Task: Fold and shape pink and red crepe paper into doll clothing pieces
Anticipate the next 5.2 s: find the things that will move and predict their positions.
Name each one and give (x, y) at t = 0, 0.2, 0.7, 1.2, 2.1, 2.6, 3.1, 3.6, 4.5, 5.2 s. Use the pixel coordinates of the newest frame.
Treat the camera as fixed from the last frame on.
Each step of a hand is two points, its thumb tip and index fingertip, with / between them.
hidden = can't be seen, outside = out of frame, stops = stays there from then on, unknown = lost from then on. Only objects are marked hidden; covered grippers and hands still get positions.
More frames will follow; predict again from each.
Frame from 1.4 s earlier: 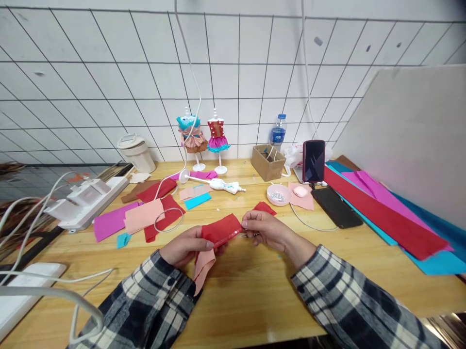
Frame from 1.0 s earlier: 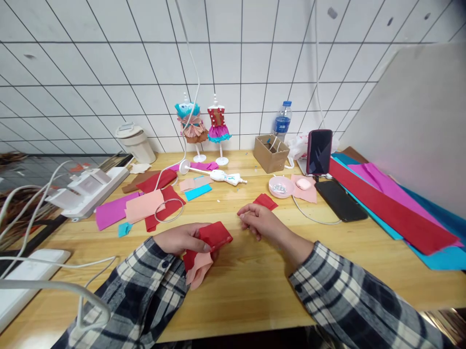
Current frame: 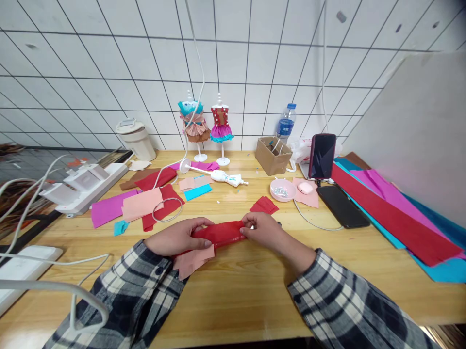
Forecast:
red crepe paper strip: (218, 234) (218, 234) (214, 233) (219, 232) (219, 226) (219, 226) (219, 226) (218, 219) (205, 217) (210, 218)
light pink crepe paper strip: (193, 261) (196, 257) (203, 251) (207, 248) (209, 245) (209, 246) (205, 245) (204, 243) (203, 234) (203, 233)
left hand: (214, 244)/(217, 232) (207, 237)/(211, 224) (203, 238)/(206, 228) (201, 249)/(212, 233) (207, 252)/(216, 239) (208, 251)/(216, 240) (206, 253)/(213, 224) (211, 261)/(210, 216) (200, 246)/(192, 210) (194, 240)/(196, 230)
right hand: (242, 232)/(242, 230) (243, 230)/(244, 230) (246, 237)/(233, 234) (235, 245)/(233, 240) (229, 251)/(221, 244) (228, 251)/(221, 243) (225, 254)/(218, 241) (212, 250)/(212, 236) (216, 236)/(212, 225) (227, 231)/(221, 229)

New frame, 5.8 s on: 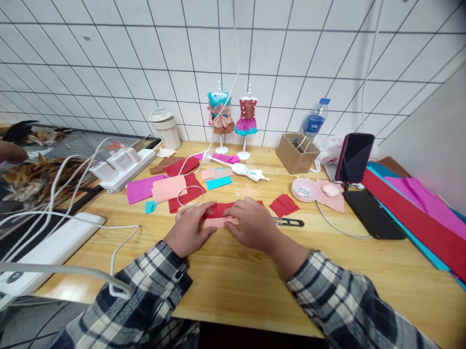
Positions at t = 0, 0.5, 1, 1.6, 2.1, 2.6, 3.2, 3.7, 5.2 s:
red crepe paper strip: (220, 208) (224, 208) (225, 209) (229, 208) (219, 205) (224, 204) (227, 205) (240, 201) (241, 201)
light pink crepe paper strip: (218, 222) (210, 223) (223, 222) (222, 219) (216, 216) (229, 212) (235, 215) (241, 211) (244, 211)
left hand: (216, 226)/(215, 204) (215, 227)/(212, 198) (215, 223)/(216, 207) (213, 224)/(217, 218) (213, 225)/(227, 218) (214, 224)/(231, 218) (214, 224)/(227, 218) (236, 213)/(243, 198) (237, 214)/(243, 199)
right hand: (226, 221)/(227, 218) (223, 225)/(225, 229) (256, 215)/(253, 208) (245, 198)/(248, 195) (219, 224)/(221, 207) (240, 210)/(238, 206) (253, 203)/(251, 200) (255, 205)/(252, 199) (262, 204)/(259, 195)

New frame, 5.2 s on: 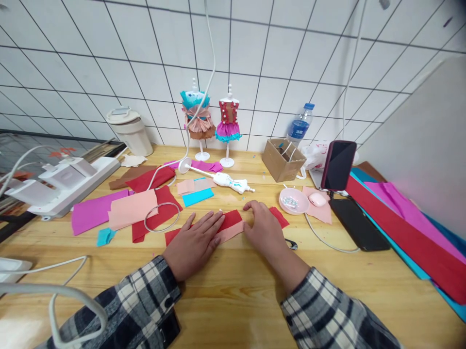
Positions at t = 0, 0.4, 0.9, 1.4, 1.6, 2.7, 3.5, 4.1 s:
red crepe paper strip: (226, 220) (224, 220) (225, 221) (224, 222) (225, 219) (235, 246) (216, 258) (221, 258)
light pink crepe paper strip: (229, 233) (225, 235) (229, 234) (223, 237) (229, 232) (238, 225) (219, 221) (210, 241)
black thread snips: (291, 244) (291, 244) (291, 244) (291, 244) (291, 244) (291, 244) (269, 238) (266, 215)
left hand: (221, 237)/(227, 217) (221, 239)/(225, 216) (220, 238)/(224, 215) (220, 251)/(220, 227) (220, 245)/(221, 235) (213, 239)/(210, 249) (237, 235)/(225, 244) (233, 223)/(233, 228)
right hand: (250, 223)/(246, 211) (237, 252)/(232, 229) (250, 237)/(245, 217) (244, 228)/(240, 232) (246, 236)/(240, 226) (266, 227)/(282, 234) (270, 239)/(276, 235) (272, 225)/(276, 226)

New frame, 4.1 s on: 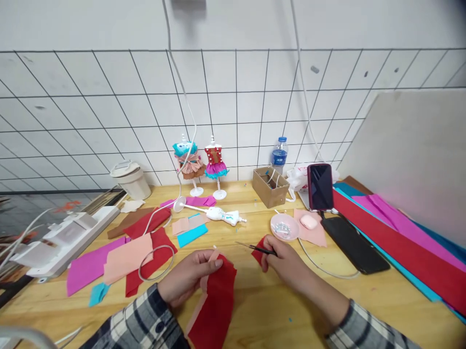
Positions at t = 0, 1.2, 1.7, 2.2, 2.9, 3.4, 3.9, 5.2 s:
red crepe paper strip: (216, 305) (223, 319) (220, 325) (221, 323) stops
light pink crepe paper strip: (203, 287) (231, 272) (230, 277) (230, 276) (231, 274) (232, 272) (234, 274) (237, 278)
black thread snips: (258, 249) (244, 277) (242, 284) (240, 285) (241, 281) stops
left hand: (225, 263)/(227, 269) (236, 277)/(239, 293) (239, 284)/(238, 300) (238, 284)/(240, 297) (236, 279)/(233, 284) (238, 278)/(232, 283) (239, 279)/(236, 285) (243, 284)/(240, 293)
right hand: (266, 258)/(271, 260) (246, 281)/(249, 294) (243, 291)/(247, 301) (241, 292)/(245, 299) (242, 288)/(245, 293) stops

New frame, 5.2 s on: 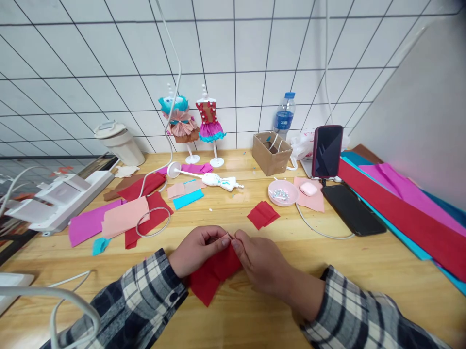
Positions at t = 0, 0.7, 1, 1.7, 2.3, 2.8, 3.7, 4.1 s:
red crepe paper strip: (213, 270) (217, 239) (226, 239) (231, 282) (234, 281) (225, 265) (199, 257) (198, 256)
light pink crepe paper strip: (227, 236) (194, 236) (216, 254) (207, 277) (216, 275) (207, 262) hidden hidden
black thread snips: (232, 237) (240, 229) (244, 226) (244, 232) (243, 239) (231, 235) (235, 244) (236, 250)
left hand: (232, 240)/(230, 248) (195, 211)/(203, 205) (189, 212)/(177, 192) (229, 257)/(223, 264) (238, 256)/(229, 265) (226, 238)/(228, 244) (210, 222)/(209, 228) (208, 221)/(207, 226)
right hand: (233, 242)/(236, 250) (224, 260)/(221, 245) (229, 249)/(231, 231) (245, 231)/(234, 238) (231, 250)/(238, 253) (235, 242)/(232, 243) (235, 242)/(237, 259) (234, 239)/(235, 260)

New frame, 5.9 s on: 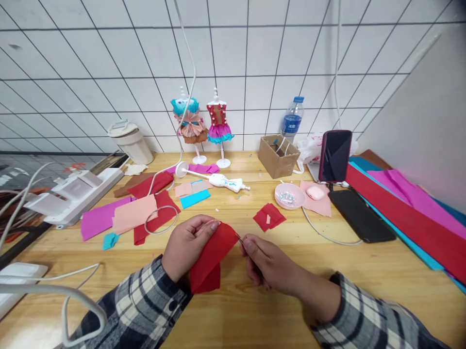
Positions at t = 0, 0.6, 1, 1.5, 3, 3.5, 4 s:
left hand: (220, 223)/(218, 228) (221, 226)/(220, 230) (222, 226)/(221, 230) (225, 230)/(224, 234) (222, 227)/(219, 230) (221, 225)/(219, 228) (218, 221)/(216, 225)

